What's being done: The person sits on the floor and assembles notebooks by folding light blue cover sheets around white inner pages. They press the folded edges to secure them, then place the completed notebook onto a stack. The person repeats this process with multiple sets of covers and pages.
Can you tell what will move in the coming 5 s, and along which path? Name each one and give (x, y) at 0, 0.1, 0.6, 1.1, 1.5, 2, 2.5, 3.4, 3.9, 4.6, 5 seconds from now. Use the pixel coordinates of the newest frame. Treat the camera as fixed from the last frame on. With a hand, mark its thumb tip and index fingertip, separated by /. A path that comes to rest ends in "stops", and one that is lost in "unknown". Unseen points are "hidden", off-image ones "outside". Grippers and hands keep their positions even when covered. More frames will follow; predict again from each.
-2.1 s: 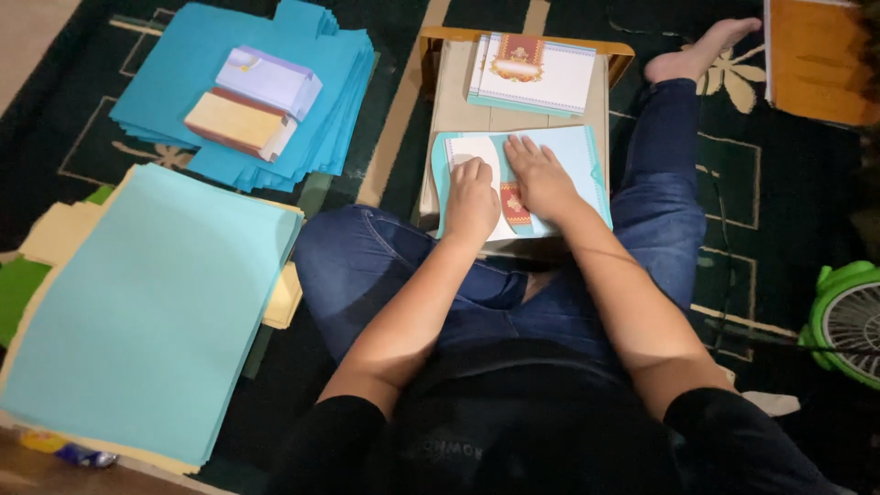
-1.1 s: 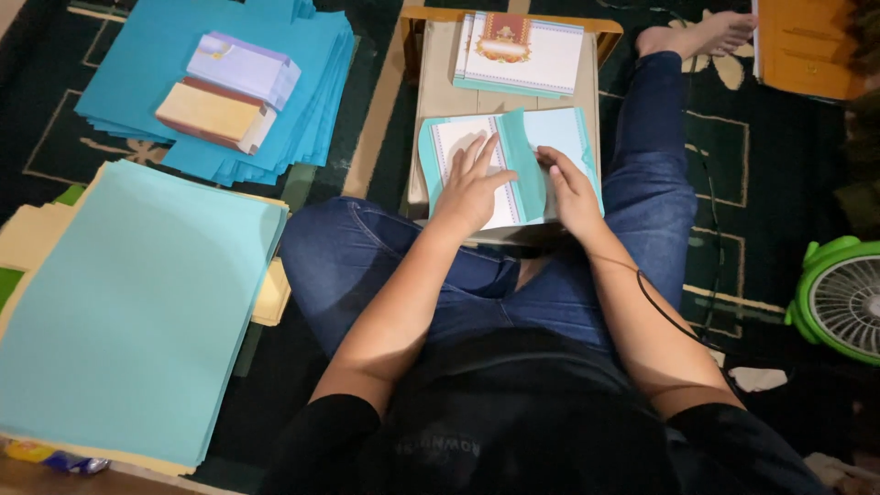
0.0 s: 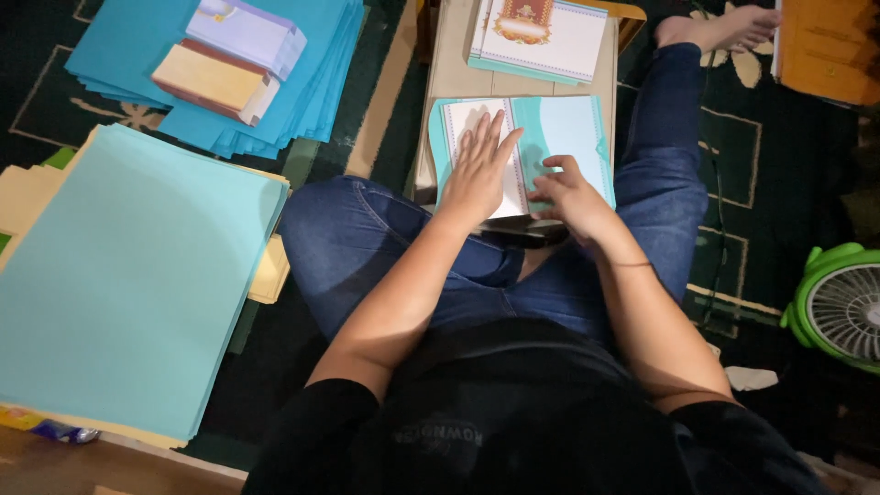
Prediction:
white and teal folding card: (495, 157) (496, 155) (499, 154) (486, 157) (487, 159) (487, 157) (526, 132) (558, 26) (538, 30) stops
white and teal folding card: (569, 133) (569, 133) (569, 133) (569, 133) (569, 133) (569, 133) (569, 133) (525, 152) (525, 151) (511, 150) (508, 149)
left hand: (488, 171)/(521, 130) (490, 171)/(529, 135) (495, 158)/(506, 157) (505, 169)/(508, 136) (492, 162)/(480, 128) (509, 233)/(512, 160) (500, 151)/(508, 140) (485, 155)/(486, 136) (539, 180)/(543, 157) (532, 155)/(539, 156) (519, 145)/(529, 148)
right hand: (539, 178)/(545, 164) (544, 174)/(543, 166) (574, 160)/(568, 150) (518, 164)/(520, 148) (508, 146)/(502, 114) (518, 192)/(517, 157) (574, 151)/(562, 128) (611, 45)/(613, 62) (605, 164)/(624, 144) (540, 205)/(545, 155) (535, 204)/(533, 160)

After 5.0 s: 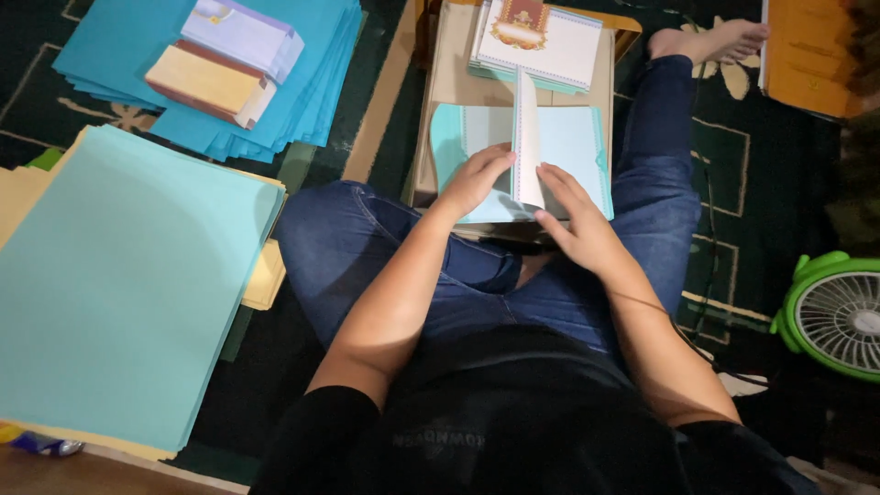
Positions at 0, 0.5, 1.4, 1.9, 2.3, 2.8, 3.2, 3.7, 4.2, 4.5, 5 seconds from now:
white and teal folding card: (509, 158) (493, 161) (494, 162) (491, 161) (493, 161) (490, 160) (492, 161) (492, 150) (522, 168) (542, 115) (500, 174)
left hand: (521, 154)/(530, 157) (508, 176)/(504, 142) (499, 170)/(499, 142) (499, 169)/(501, 140) (495, 174)/(503, 146) (495, 178)/(501, 150) (493, 175)/(498, 146) (490, 171)/(494, 120) (515, 156)/(519, 147) (484, 144)/(482, 139) (496, 175)/(499, 143)
right hand: (537, 213)/(535, 169) (541, 202)/(528, 180) (528, 158)/(516, 126) (542, 215)/(530, 181) (543, 182)/(537, 179) (533, 177)/(513, 176) (558, 163)/(533, 165) (523, 183)/(522, 166) (577, 169)/(559, 167) (579, 153)/(658, 97) (533, 175)/(534, 137)

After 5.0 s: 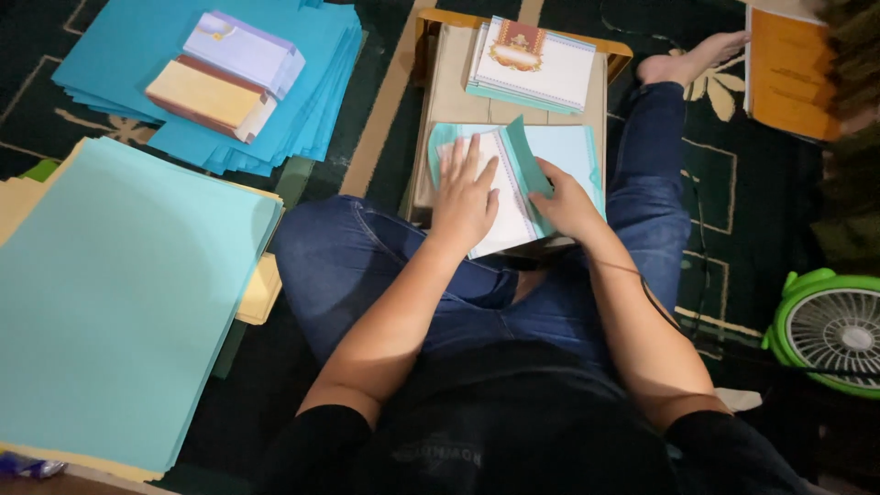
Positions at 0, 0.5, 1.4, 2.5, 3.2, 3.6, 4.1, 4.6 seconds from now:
white and teal folding card: (498, 190) (488, 188) (500, 189) (484, 188) (490, 195) (487, 190) (476, 184) (558, 182)
left hand: (494, 191)/(497, 160) (508, 200)/(502, 168) (493, 193)/(523, 190) (503, 188)/(511, 186) (492, 181)/(488, 151) (503, 196)/(493, 159) (491, 246)/(490, 189) (526, 202)/(509, 229)
right hand: (530, 191)/(531, 154) (518, 182)/(501, 153) (552, 202)/(546, 177) (559, 206)/(564, 170) (497, 164)/(489, 136) (513, 207)/(505, 174) (505, 203)/(503, 165) (591, 177)/(599, 152)

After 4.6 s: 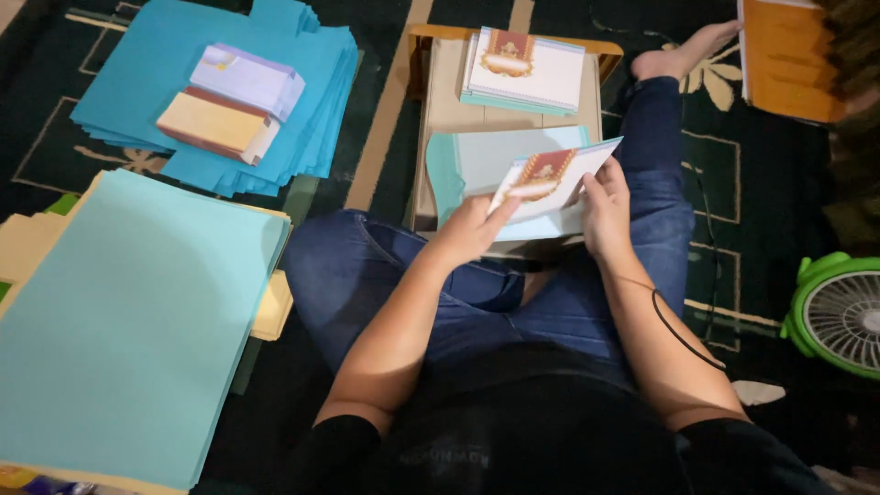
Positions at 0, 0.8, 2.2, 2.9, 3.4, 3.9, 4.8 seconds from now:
white and teal folding card: (553, 180) (525, 62) stops
white and teal folding card: (492, 162) (513, 177) (494, 178) (493, 176) (485, 183) (484, 185) (496, 186)
left hand: (519, 202)/(506, 229) (505, 199)/(502, 177) (501, 167)/(512, 193) (485, 177)/(442, 136) (495, 196)/(484, 164) (484, 186)/(468, 157) (557, 367)/(562, 350)
right hand: (585, 173)/(592, 148) (584, 66)/(586, 52) (528, 221)/(513, 201) (564, 205)/(562, 172) (515, 203)/(509, 168) (507, 191)/(512, 156) (526, 180)/(519, 154)

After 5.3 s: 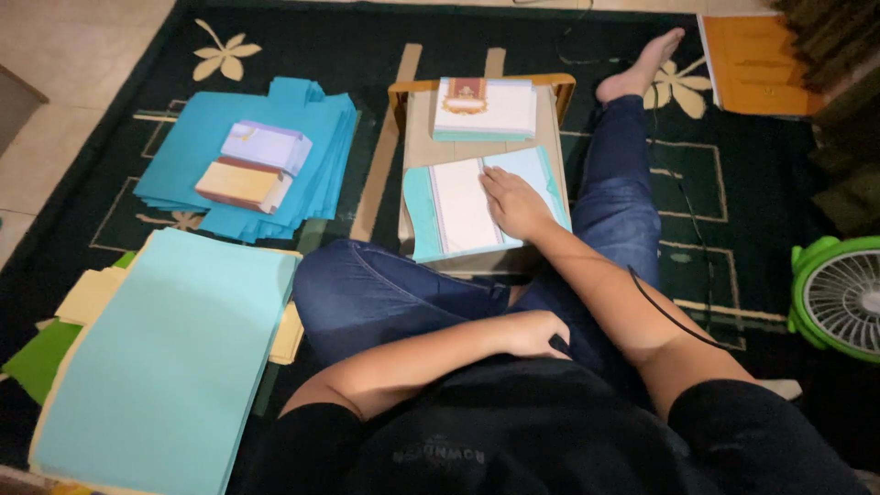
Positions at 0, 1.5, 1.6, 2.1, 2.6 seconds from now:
white and teal folding card: (461, 206) (463, 216) (456, 224) (471, 167) (458, 206)
left hand: (572, 363)/(566, 351) (461, 226)/(495, 188) (464, 234)/(482, 186) (462, 145)/(452, 150) (450, 201)/(431, 168)
right hand: (489, 197)/(481, 177) (542, 171)/(532, 148) (541, 171)/(532, 148) (539, 158)/(532, 170) (504, 197)/(494, 184)

